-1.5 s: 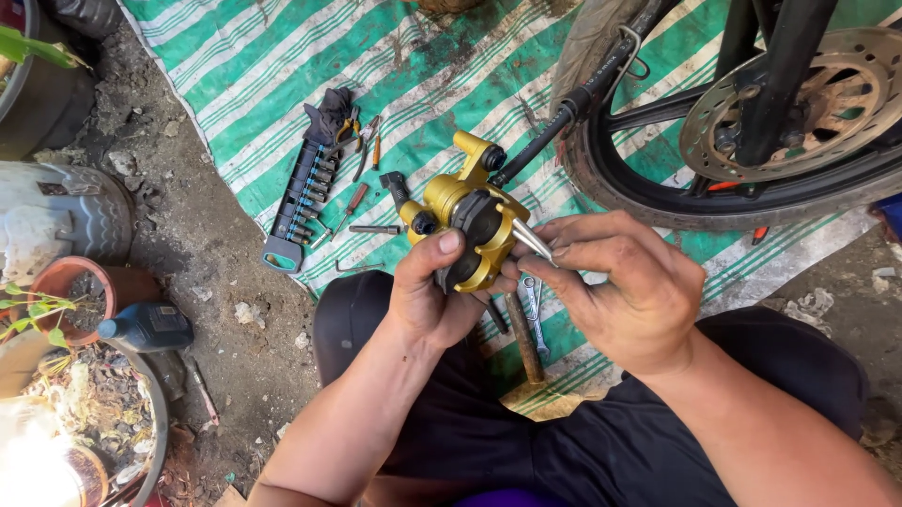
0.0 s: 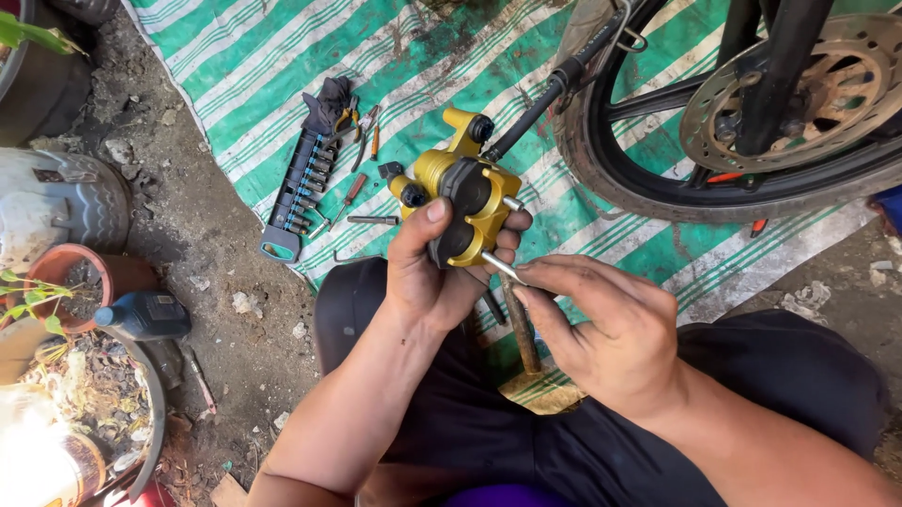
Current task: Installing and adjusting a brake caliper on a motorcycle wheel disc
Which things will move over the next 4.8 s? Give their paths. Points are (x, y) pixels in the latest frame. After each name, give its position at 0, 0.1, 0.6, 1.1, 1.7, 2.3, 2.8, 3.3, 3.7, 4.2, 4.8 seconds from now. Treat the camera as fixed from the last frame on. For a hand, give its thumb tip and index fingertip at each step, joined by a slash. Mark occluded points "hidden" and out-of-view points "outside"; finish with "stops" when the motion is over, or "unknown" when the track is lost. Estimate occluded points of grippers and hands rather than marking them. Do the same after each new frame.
gold brake caliper: (459, 194) (460, 194) (477, 195) (477, 198) (486, 201) (484, 206) (488, 213) (488, 211) (497, 216) (487, 220) (457, 229)
silver pad pin: (513, 204) (513, 204) (533, 209) (534, 210) (542, 215) (546, 231) (543, 234) (546, 231) hidden hidden hidden
left hand: (439, 207)/(494, 186) (440, 209)/(494, 188) (465, 218)/(517, 191) (481, 227)/(512, 192) (496, 236)/(510, 201) (494, 248)/(516, 211) (506, 252)/(521, 222) (519, 245)/(518, 213) (515, 248)/(523, 230) (518, 288)/(478, 182) (479, 278)/(440, 201)
right hand: (523, 291)/(532, 270) (529, 291)/(536, 268) (534, 288)/(541, 268) (534, 275)/(542, 265) (519, 264)/(524, 263) (563, 237)/(570, 228) (557, 225)/(550, 238) (553, 227)/(553, 237) (557, 230)/(546, 256) (540, 234)/(531, 238) (499, 254)/(499, 250)

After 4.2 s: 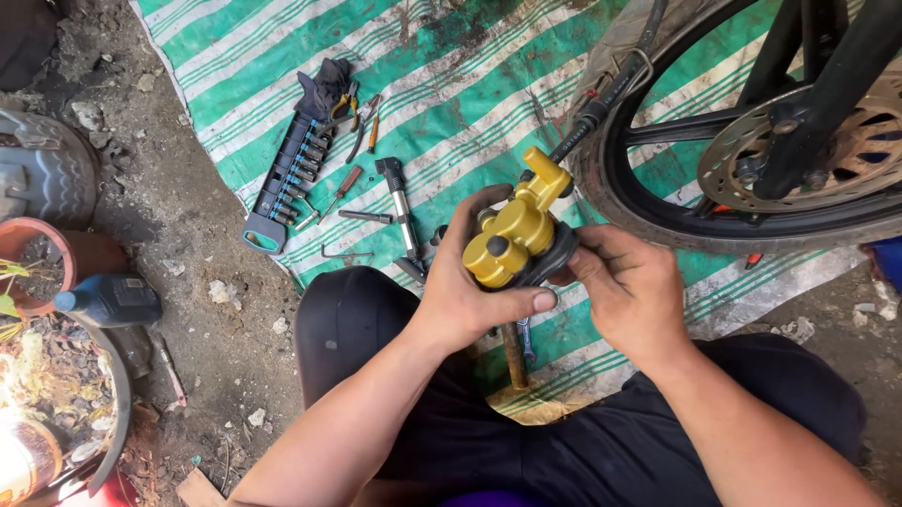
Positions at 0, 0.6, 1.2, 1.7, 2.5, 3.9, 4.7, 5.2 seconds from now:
gold brake caliper: (520, 232) (486, 238) (483, 252) (460, 245) (456, 255) (537, 217) (383, 166) (387, 145)
left hand: (557, 311)/(513, 191) (512, 295)/(469, 208) (505, 314)/(471, 211) (470, 310)/(474, 214) (461, 313)/(473, 221) (564, 270)/(526, 200) (400, 215)/(393, 168) (384, 169)/(396, 146)
right hand: (572, 250)/(561, 252) (526, 267)/(527, 263) (525, 272)/(521, 275) (515, 282)/(507, 282) (506, 300)/(508, 289) (543, 257)/(532, 288) (562, 302)/(570, 296) (541, 316)/(554, 319)

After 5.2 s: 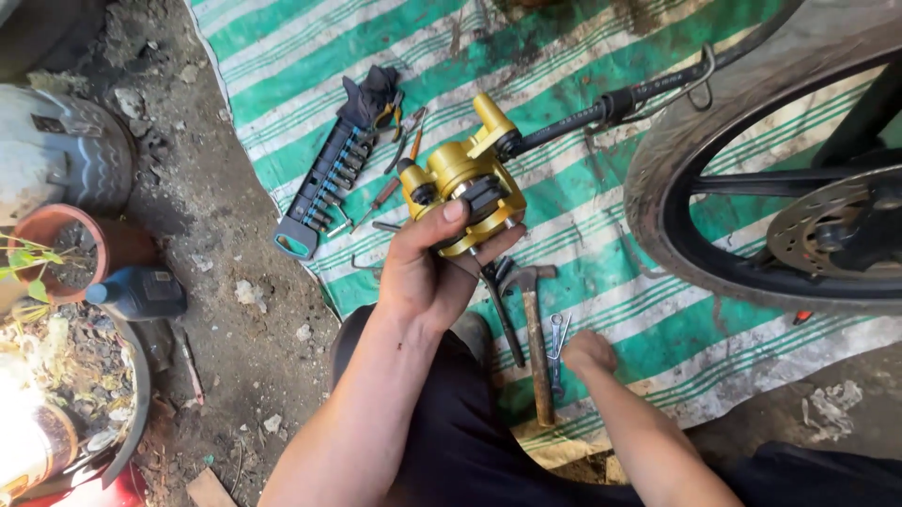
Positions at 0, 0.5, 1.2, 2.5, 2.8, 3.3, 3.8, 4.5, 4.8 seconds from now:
gold brake caliper: (464, 186) (487, 189) (530, 213) (525, 197) (526, 199) (530, 202) (544, 204) stops
silver pad pin: (509, 223) (531, 234) (581, 241) (569, 228) (571, 230) (575, 233) (588, 237) stops
silver pad pin: (472, 251) (500, 262) (540, 278) (530, 258) (533, 261) (535, 264) (546, 265) stops
silver hex key: (564, 334) (571, 326) (659, 321) (625, 330) (630, 340) (630, 345) (632, 343) (627, 343) hidden
left hand: (462, 213)/(470, 185) (502, 233)/(490, 194) (539, 221)/(537, 206) (533, 202)/(529, 195) (539, 206)/(536, 197) (543, 210)/(541, 202) (560, 215)/(553, 207) (548, 212)/(549, 205) (550, 215)/(546, 203)
right hand: (567, 344)/(579, 348) (564, 341)/(576, 345) (681, 318)/(660, 300) (634, 328)/(640, 304) (648, 335)/(647, 308) (652, 334)/(633, 304) (647, 339)/(588, 297) (619, 338)/(625, 301) (623, 334)/(611, 302)

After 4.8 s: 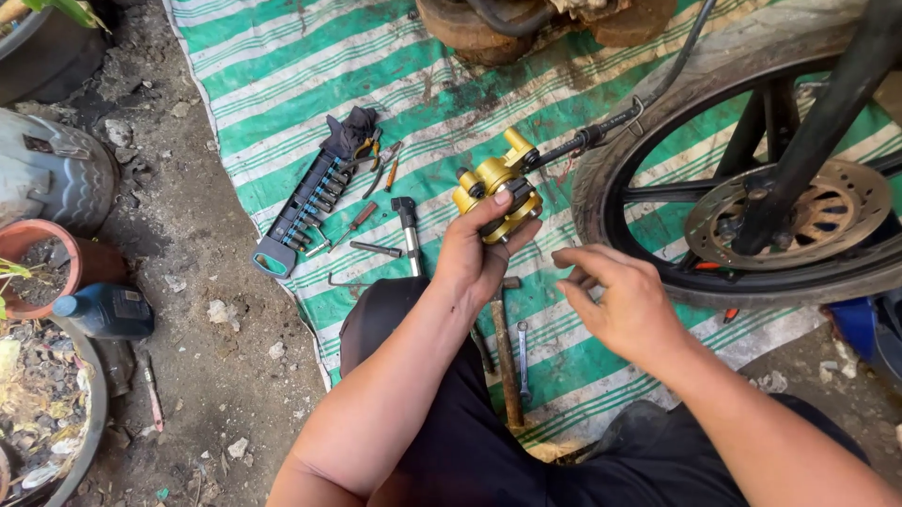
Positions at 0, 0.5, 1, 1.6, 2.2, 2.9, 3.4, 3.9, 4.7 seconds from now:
gold brake caliper: (498, 189) (486, 182) (478, 173) (494, 182) (501, 189) (507, 192) (510, 194) (511, 194) (516, 187)
silver pad pin: (533, 214) (520, 217) hidden hidden (536, 219) (540, 223) (544, 229) (544, 225) (547, 220)
silver pad pin: (505, 239) (486, 235) hidden hidden (500, 239) (508, 243) (509, 246) (509, 245) hidden
silver hex key: hidden hidden hidden hidden (565, 242) (568, 261) (576, 232) (581, 225) (528, 249)
left hand: (507, 193)/(504, 191) (499, 208)/(491, 193) (489, 205)/(484, 186) (502, 203)/(497, 190) (517, 198)/(510, 196) (524, 198)/(515, 197) (525, 202)/(517, 201) (527, 202)/(518, 201) (542, 213)/(523, 194)
right hand: (564, 285)/(554, 259) (543, 313)/(540, 301) (464, 299)/(468, 297) (458, 303)/(466, 296) (581, 249)/(564, 243) (574, 261)/(566, 258) (570, 244)/(556, 250) (570, 240)/(557, 244) (550, 235)/(563, 232)

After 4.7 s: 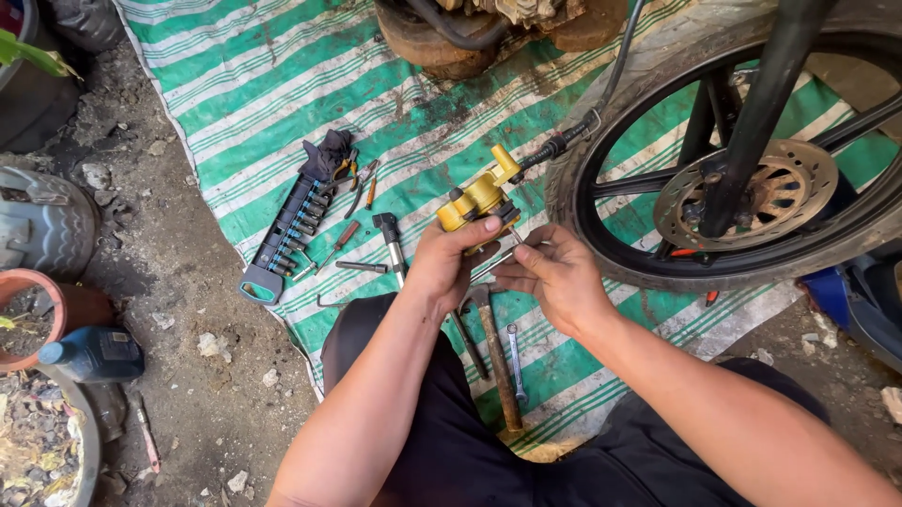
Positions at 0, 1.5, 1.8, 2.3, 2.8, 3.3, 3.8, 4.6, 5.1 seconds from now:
silver hex key: (499, 261) (558, 197) (556, 190) (522, 233) (506, 267) (514, 249) (557, 192) (503, 248) (507, 266)
left hand: (504, 225)/(488, 209) (492, 223)/(487, 211) (479, 219)/(480, 212) (487, 226)/(479, 207) stops
right hand: (518, 246)/(530, 242) (525, 220)/(542, 218) (518, 229)/(533, 227) (523, 242)/(527, 239) (532, 241)/(512, 239) (522, 243)/(523, 234) (527, 225)/(554, 220) (528, 237)/(526, 246) (530, 229)/(523, 246)

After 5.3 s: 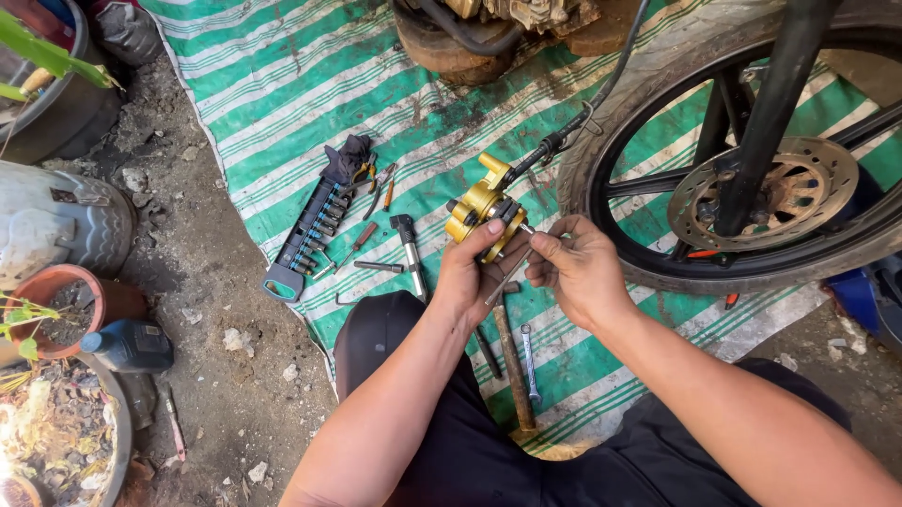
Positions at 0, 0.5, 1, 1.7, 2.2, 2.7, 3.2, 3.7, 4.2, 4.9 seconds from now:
silver hex key: (510, 273) (542, 248) (537, 239) (514, 275) (516, 268) (577, 196) (537, 249) (519, 262) (517, 266) (546, 240)
left hand: (499, 222)/(497, 221) (493, 223)/(491, 218) (499, 225)/(494, 218) (504, 225)/(500, 210) (501, 229)/(493, 220) (507, 230)/(499, 220) (503, 230)/(496, 220) (501, 227)/(500, 217) (503, 224)/(498, 220) (514, 239)/(504, 224)
right hand: (538, 233)/(549, 234) (526, 246)/(529, 238) (542, 220)/(551, 225) (542, 234)/(541, 253) (543, 220)/(538, 230) (556, 220)/(547, 240) (537, 240)/(546, 235) (541, 234)/(536, 244) (541, 222)/(536, 242) (552, 222)/(551, 242)

